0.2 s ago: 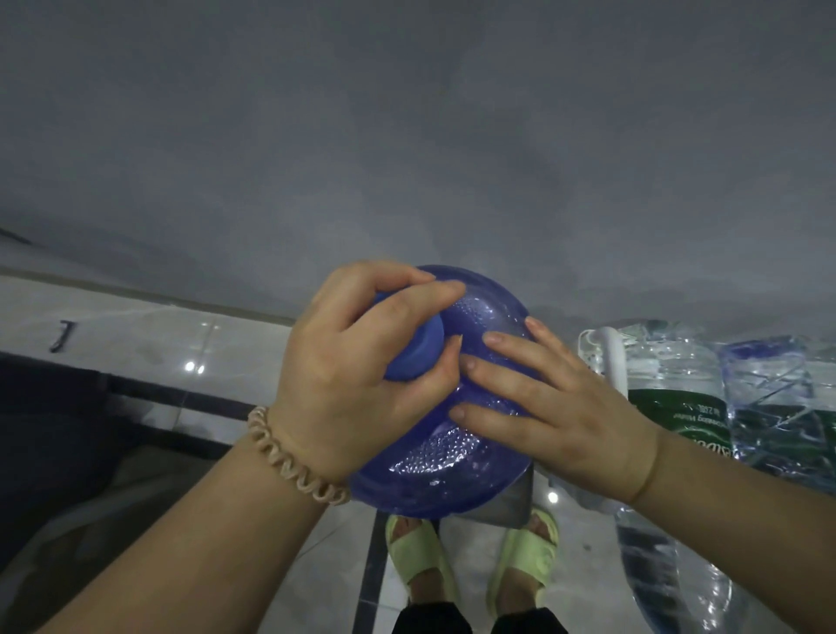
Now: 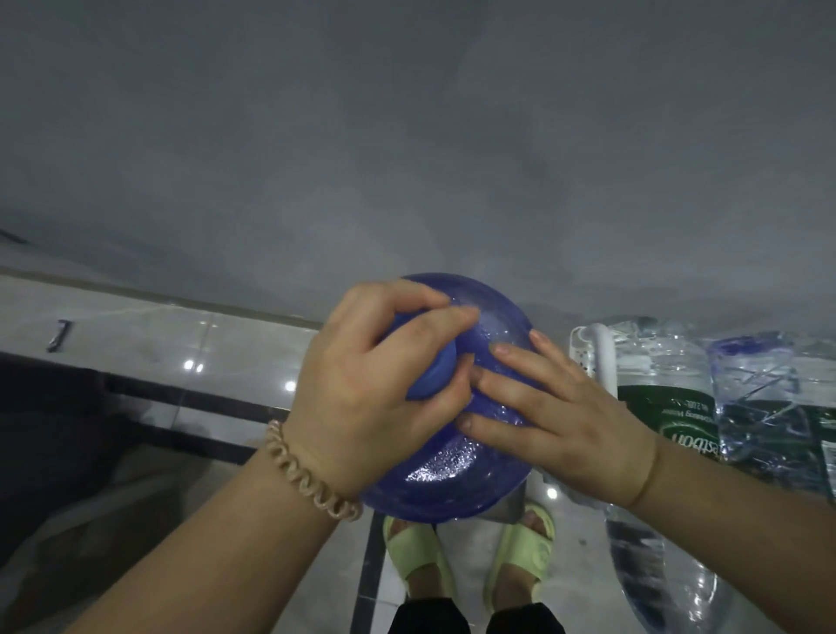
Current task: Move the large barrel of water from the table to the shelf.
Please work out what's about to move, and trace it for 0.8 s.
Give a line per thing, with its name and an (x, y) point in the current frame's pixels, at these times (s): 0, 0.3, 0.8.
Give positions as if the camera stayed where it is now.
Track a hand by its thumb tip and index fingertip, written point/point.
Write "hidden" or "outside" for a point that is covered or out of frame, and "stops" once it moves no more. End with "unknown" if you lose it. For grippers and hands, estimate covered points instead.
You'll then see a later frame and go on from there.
large blue water barrel: (438, 397) (459, 417) (480, 426)
left hand: (462, 345)/(456, 304) (505, 378)/(500, 348) (528, 382)/(527, 358)
right hand: (488, 409)/(459, 393) (526, 431)/(494, 425) (546, 429)/(516, 421)

